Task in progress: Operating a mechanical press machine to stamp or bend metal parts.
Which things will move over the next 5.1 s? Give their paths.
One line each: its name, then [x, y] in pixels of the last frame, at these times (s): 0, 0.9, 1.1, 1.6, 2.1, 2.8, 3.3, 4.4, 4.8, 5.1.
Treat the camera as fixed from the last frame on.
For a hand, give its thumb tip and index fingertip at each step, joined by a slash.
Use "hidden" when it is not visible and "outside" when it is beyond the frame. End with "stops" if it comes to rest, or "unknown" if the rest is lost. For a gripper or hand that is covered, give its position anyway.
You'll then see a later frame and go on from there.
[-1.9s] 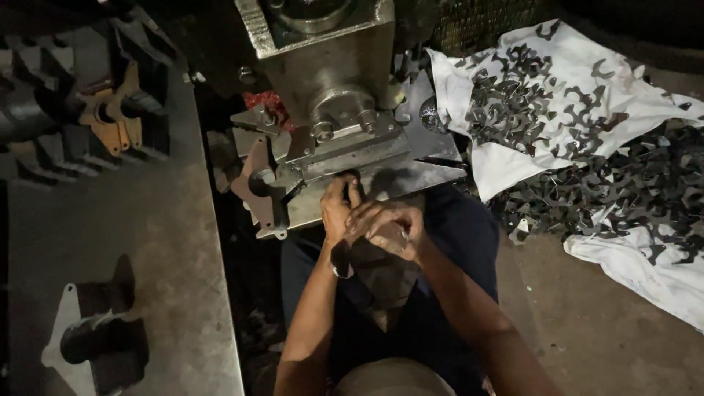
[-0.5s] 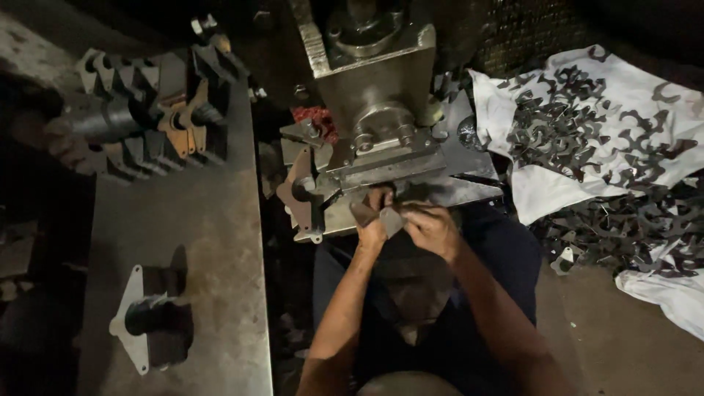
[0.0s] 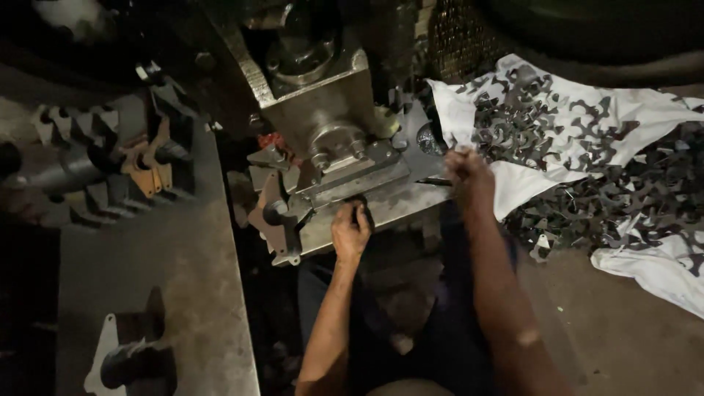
rusty notched metal plate: [265, 216] [269, 205] [273, 190] [327, 210] [323, 207] [338, 213] [344, 201] [360, 186] [372, 175] [460, 127]
rusty notched metal plate: hidden hidden hidden [247, 234] [247, 234] [247, 234] [247, 234] [247, 234] [264, 224] [258, 220]
left hand: [360, 207]/[359, 204] [251, 204]/[252, 207] [279, 195]/[277, 205] [327, 211]/[328, 221] [326, 214]/[324, 217] [326, 224]/[320, 220] [324, 191]/[328, 196] [279, 217]/[254, 212] [248, 225]/[245, 235] [243, 228]/[244, 239]
right hand: [479, 152]/[462, 154] [376, 205]/[377, 208] [366, 222]/[364, 227] [355, 219]/[353, 230] [355, 212]/[357, 229] [365, 194]/[354, 218] [383, 192]/[366, 191] [364, 202]/[360, 186] [385, 197]/[376, 180] [453, 157]/[445, 145]

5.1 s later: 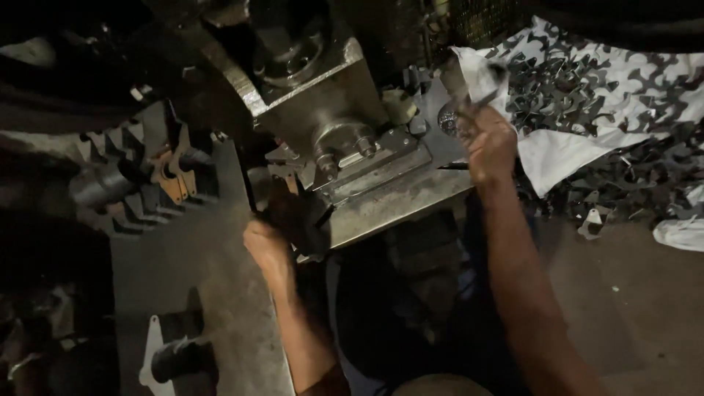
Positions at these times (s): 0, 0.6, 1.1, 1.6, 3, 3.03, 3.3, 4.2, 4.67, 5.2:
rusty notched metal plate: [282, 212] [297, 224] [345, 206] [331, 193] [358, 183] [364, 177] [373, 162] [378, 156] hidden hidden
rusty notched metal plate: hidden [276, 208] [276, 208] [276, 208] [276, 208] [276, 208] [276, 208] [284, 221] [345, 199] [339, 195]
left hand: [269, 223]/[273, 233] [283, 220]/[280, 228] [340, 202]/[329, 200] [352, 203]/[348, 204] [346, 195]/[344, 190] [350, 197]/[348, 192] [362, 205]/[362, 199] [273, 210]/[269, 227] [351, 205]/[351, 222] [356, 210]/[355, 215]
right hand: [466, 126]/[457, 115] [405, 174]/[401, 173] [379, 212]/[373, 234] [368, 193]/[372, 212] [382, 189]/[376, 193] [378, 192]/[372, 195] [374, 182]/[362, 179] [392, 165]/[388, 153] [375, 209]/[368, 232] [368, 193]/[377, 214]

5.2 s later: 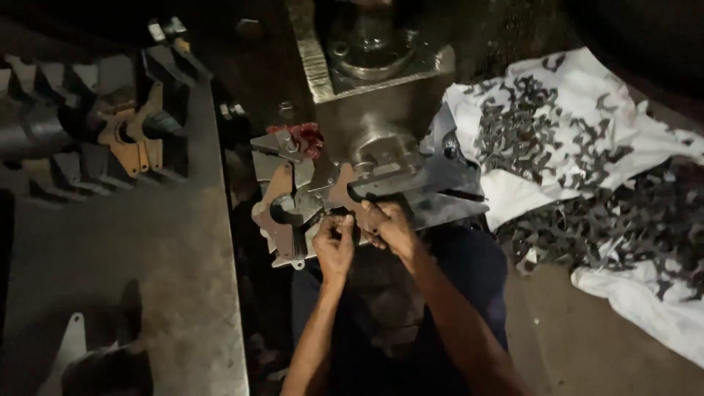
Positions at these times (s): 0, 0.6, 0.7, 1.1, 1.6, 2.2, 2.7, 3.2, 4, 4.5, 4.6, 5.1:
rusty notched metal plate: [344, 197] [359, 193] [362, 187] [366, 181] [371, 178] [383, 175] hidden hidden hidden hidden hidden hidden
rusty notched metal plate: [268, 212] [268, 212] [268, 212] [268, 212] [268, 212] [264, 219] [335, 222] [317, 210] [349, 223] [353, 222] [360, 211] [394, 173]
left hand: [349, 214]/[345, 219] [351, 203]/[338, 190] [345, 196]/[344, 185] [351, 207]/[347, 196] [353, 216]/[353, 211] [254, 203]/[246, 214] [334, 215]/[331, 224] [343, 218]/[338, 222] [341, 230]/[329, 220] [329, 207]/[330, 206] [339, 211]/[340, 200] [352, 214]/[350, 208]
right hand: [365, 199]/[370, 222] [392, 180]/[372, 195] [393, 179]/[377, 181] [375, 205]/[369, 205] [372, 200]/[361, 196] [405, 176]/[399, 171] [371, 222]/[356, 240] [359, 208]/[359, 230] [374, 197]/[356, 222] [390, 200]/[371, 201] [377, 213]/[370, 219] [377, 207]/[366, 198]

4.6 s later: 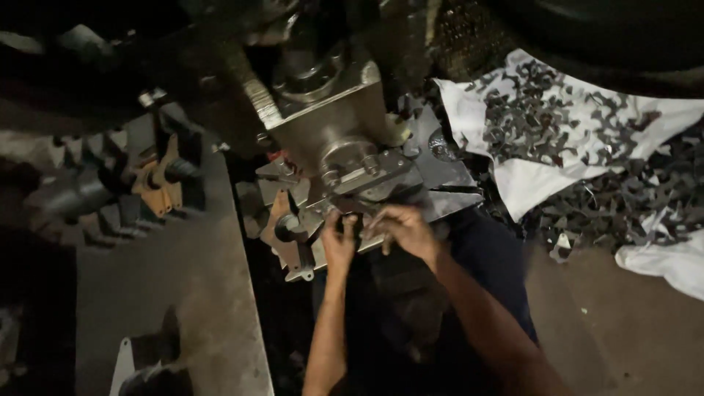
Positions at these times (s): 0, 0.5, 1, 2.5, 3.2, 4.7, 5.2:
rusty notched metal plate: [357, 208] [374, 180] [362, 223] [370, 191] [385, 176] hidden hidden
rusty notched metal plate: [275, 233] [275, 233] [275, 233] [275, 233] [280, 243] [344, 219] [357, 212]
left hand: [351, 218]/[351, 208] [362, 219]/[361, 214] [360, 224]/[353, 219] [365, 227]/[361, 224] [276, 233]/[265, 244] [341, 234]/[336, 233] [332, 213]/[331, 210]
right hand: [385, 214]/[378, 221] [385, 209]/[373, 203] [402, 255]/[390, 261] [381, 213]/[370, 209] [390, 189]/[386, 178] [361, 208]/[351, 224] [384, 201]/[368, 201]

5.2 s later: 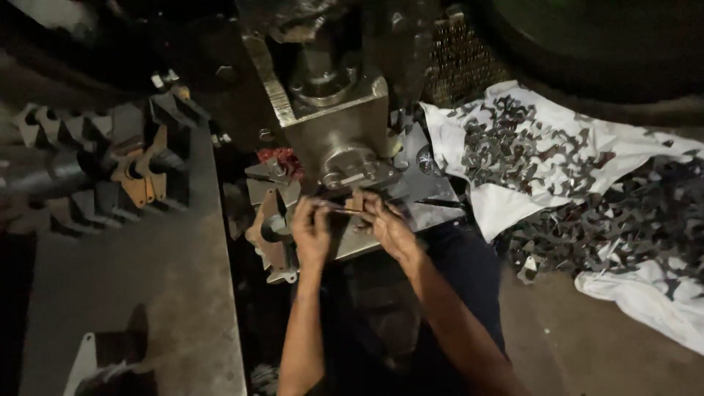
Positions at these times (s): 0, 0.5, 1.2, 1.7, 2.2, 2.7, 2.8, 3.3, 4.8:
rusty notched metal plate: [350, 208] [362, 204] [366, 188] [382, 182] hidden hidden hidden hidden hidden
rusty notched metal plate: [262, 232] [262, 232] [262, 232] [293, 212] [273, 223] [349, 210] [347, 210] [344, 206] [370, 184]
left hand: [324, 207]/[324, 204] [348, 212]/[350, 204] [355, 233]/[356, 226] [304, 230]/[296, 223] [261, 224]/[260, 233] [338, 206]/[342, 215] [334, 204]/[340, 217] [343, 224]/[341, 230] [350, 217]/[353, 212]
right hand: [378, 199]/[362, 198] [362, 229]/[358, 227] [365, 213]/[359, 206] [376, 204]/[389, 174] [414, 177]/[409, 175] [366, 220]/[358, 235] [361, 218]/[356, 229] [359, 206]/[357, 224] [362, 212]/[357, 208]

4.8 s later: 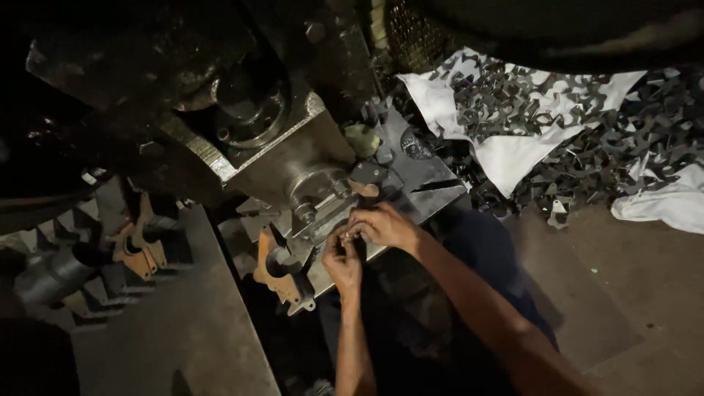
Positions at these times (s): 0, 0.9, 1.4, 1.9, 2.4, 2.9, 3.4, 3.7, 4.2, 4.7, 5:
rusty notched metal plate: [354, 198] [368, 180] hidden hidden hidden hidden hidden hidden hidden hidden hidden
orange rusty notched metal plate: [268, 271] [279, 265] [305, 240] [332, 229] [323, 230] [345, 221] [350, 212] [353, 190] [354, 197] [366, 176] [417, 143]
rusty notched metal plate: hidden hidden [269, 265] [269, 265] [269, 265] [269, 265] [269, 265] [269, 265] [269, 265] [275, 260] [270, 246]
left hand: [347, 232]/[349, 226] [263, 268]/[270, 279] [306, 253]/[301, 249] [332, 238]/[337, 241] [334, 246]/[336, 247] [335, 235]/[319, 224] [342, 225]/[345, 216] [351, 231]/[352, 225] [333, 244]/[331, 239] [264, 258]/[261, 274] [285, 256]/[270, 254]
right hand: [357, 224]/[351, 223] [383, 190]/[374, 181] [392, 211]/[380, 235] [353, 224]/[353, 241] [343, 224]/[344, 241] [371, 198]/[361, 210] [364, 224]/[360, 228] [359, 217]/[352, 214] [363, 218]/[353, 215] [378, 191]/[371, 178] [413, 161]/[411, 163]

